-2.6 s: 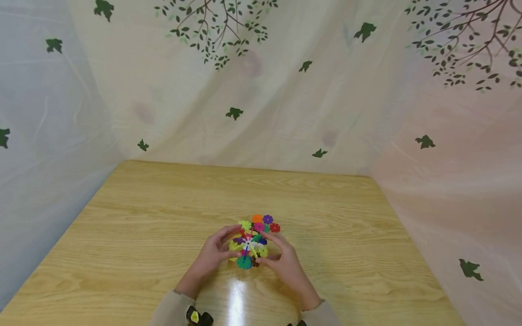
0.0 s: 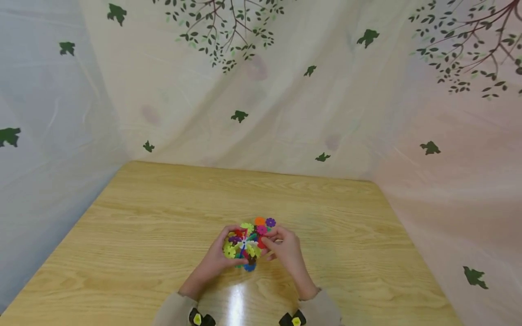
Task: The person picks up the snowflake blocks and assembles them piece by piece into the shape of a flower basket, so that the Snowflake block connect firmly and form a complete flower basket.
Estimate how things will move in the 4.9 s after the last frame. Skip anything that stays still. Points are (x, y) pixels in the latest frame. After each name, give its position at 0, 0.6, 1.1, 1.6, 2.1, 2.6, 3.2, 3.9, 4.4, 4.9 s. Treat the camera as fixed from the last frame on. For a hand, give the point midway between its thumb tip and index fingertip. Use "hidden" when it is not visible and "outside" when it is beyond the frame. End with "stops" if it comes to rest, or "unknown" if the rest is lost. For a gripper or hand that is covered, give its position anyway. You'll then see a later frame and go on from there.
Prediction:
multicolored snowflake block basket: (243, 247) (242, 246) (246, 246) (249, 255) (249, 254) (235, 235) (237, 237) (243, 243) (245, 246) (245, 248)
red snowflake block: (263, 243) (260, 245) (264, 240) (261, 237) (258, 235) (236, 214) (240, 218) (248, 224) (252, 227) (253, 229)
left hand: (247, 244) (247, 244) (249, 243) (254, 249) (253, 250) (238, 232) (240, 234) (246, 241) (249, 244) (249, 245)
right hand: (264, 239) (262, 240) (266, 235) (263, 230) (262, 227) (265, 230) (265, 225) (261, 224) (261, 229) (262, 231)

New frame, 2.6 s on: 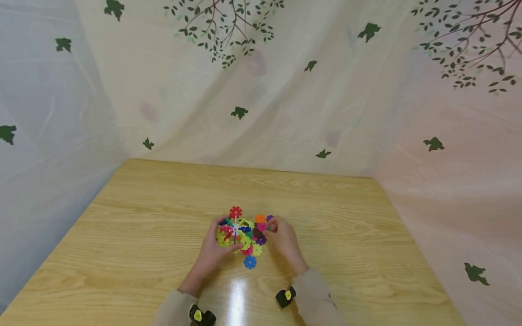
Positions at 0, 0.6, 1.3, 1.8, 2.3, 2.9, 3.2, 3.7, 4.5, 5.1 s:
multicolored snowflake block basket: (234, 233) (237, 236) (243, 241) (245, 244) (245, 246) (244, 245) stops
red snowflake block: (236, 212) (239, 216) (248, 222) (251, 225) (252, 227) (252, 226) (252, 227) (248, 220) (243, 223) (240, 221)
pink snowflake block: (262, 226) (264, 226) (261, 229) (262, 233) (262, 236) (262, 235) (261, 237) (259, 228) (255, 225) (252, 223)
left hand: (238, 230) (240, 232) (246, 239) (248, 242) (248, 243) (248, 244) (249, 244) (246, 238) stops
right hand: (266, 229) (265, 223) (261, 223) (261, 227) (262, 230) (262, 228) (261, 230) (260, 223) (270, 218) (272, 218)

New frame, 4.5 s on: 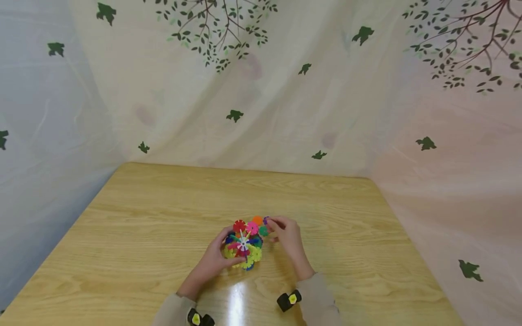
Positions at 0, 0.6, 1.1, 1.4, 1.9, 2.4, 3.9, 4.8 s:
multicolored snowflake block basket: (243, 246) (242, 244) (241, 244) (241, 244) (240, 244) (240, 243) (247, 255) (249, 259)
red snowflake block: (240, 226) (237, 224) (238, 225) (237, 225) (237, 225) (238, 225) (237, 243) (237, 249)
pink snowflake block: (252, 228) (249, 226) (250, 227) (250, 227) (248, 226) (249, 227) (247, 236) (244, 240)
purple snowflake block: (267, 220) (268, 220) (266, 225) (268, 228) (264, 231) (260, 234) (258, 239) (257, 241)
left hand: (244, 243) (242, 240) (242, 240) (242, 240) (242, 239) (242, 239) (249, 250) (251, 253)
right hand: (267, 221) (270, 220) (268, 224) (270, 226) (269, 228) (264, 234) stops

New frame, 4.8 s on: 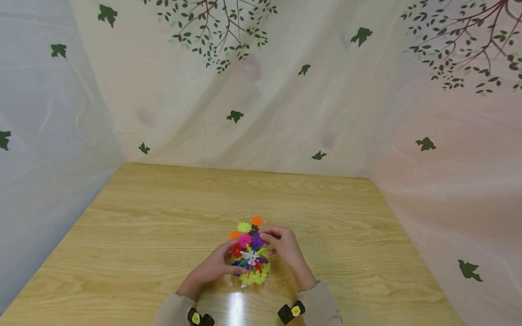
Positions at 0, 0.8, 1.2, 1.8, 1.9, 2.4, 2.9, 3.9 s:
multicolored snowflake block basket: (250, 259) (247, 252) (247, 251) (247, 250) (247, 250) (247, 252) (246, 251) (242, 251)
purple snowflake block: (257, 241) (255, 234) stops
left hand: (251, 254) (247, 247) (246, 246) (245, 245) (245, 245) (246, 246) (244, 245) (242, 244)
right hand: (261, 233) (266, 230) (268, 241) (273, 229) (273, 230) (268, 235) (267, 239) (264, 240)

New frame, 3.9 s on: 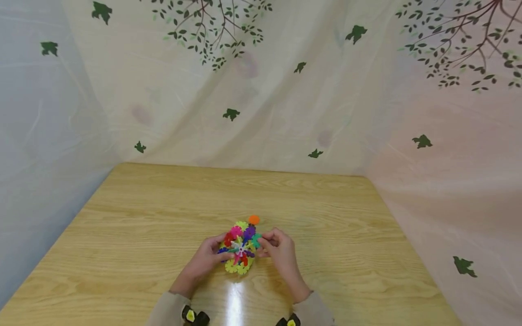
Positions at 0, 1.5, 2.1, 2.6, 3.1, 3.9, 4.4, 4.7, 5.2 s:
red snowflake block: (228, 239) (222, 251) (223, 252) (223, 253) (224, 253) (224, 250) (225, 256) (232, 264) (229, 261)
pink snowflake block: (236, 232) (228, 239) (228, 241) (229, 242) (229, 241) (229, 238) (227, 242) (229, 251) (224, 249)
purple snowflake block: (249, 232) (241, 236) (241, 239) (240, 240) (241, 240) (240, 237) (237, 235) (237, 241) (231, 239)
green snowflake block: (256, 240) (252, 240) (252, 242) (251, 243) (251, 244) (249, 241) (250, 235) (248, 237) (243, 233)
left hand: (238, 243) (243, 252) (243, 253) (243, 254) (241, 251) (242, 248) (244, 249) (247, 254) (242, 249)
right hand: (260, 239) (255, 237) (255, 239) (254, 241) (255, 242) (253, 239) (255, 232) stops

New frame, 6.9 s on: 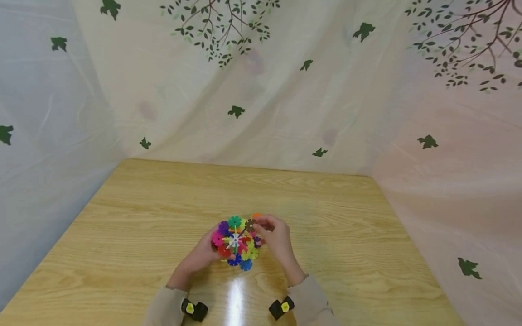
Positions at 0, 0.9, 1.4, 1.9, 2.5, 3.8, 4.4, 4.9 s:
multicolored snowflake block basket: (234, 242) (237, 245) (238, 246) (237, 249) (243, 251) (222, 240) (228, 242) (231, 244)
red snowflake block: (223, 251) (228, 254) (228, 255) (229, 258) (241, 264) (224, 252) (229, 256) (232, 256)
pink snowflake block: (218, 238) (222, 240) (223, 242) (223, 244) (231, 256) (211, 248) (216, 251) (220, 252)
purple snowflake block: (223, 227) (228, 230) (229, 231) (230, 233) (230, 242) (207, 235) (212, 238) (216, 238)
green snowflake block: (235, 222) (238, 224) (240, 226) (241, 230) (238, 233) (213, 225) (219, 227) (222, 227)
brown snowflake block: (250, 225) (253, 226) (253, 229) (252, 233) (251, 233) (225, 220) (230, 223) (234, 225)
left hand: (236, 238) (239, 240) (240, 243) (241, 244) (241, 246) (222, 236) (228, 238) (230, 239)
right hand: (254, 222) (257, 225) (257, 228) (255, 231) (255, 226) (251, 235) (251, 223) (249, 226)

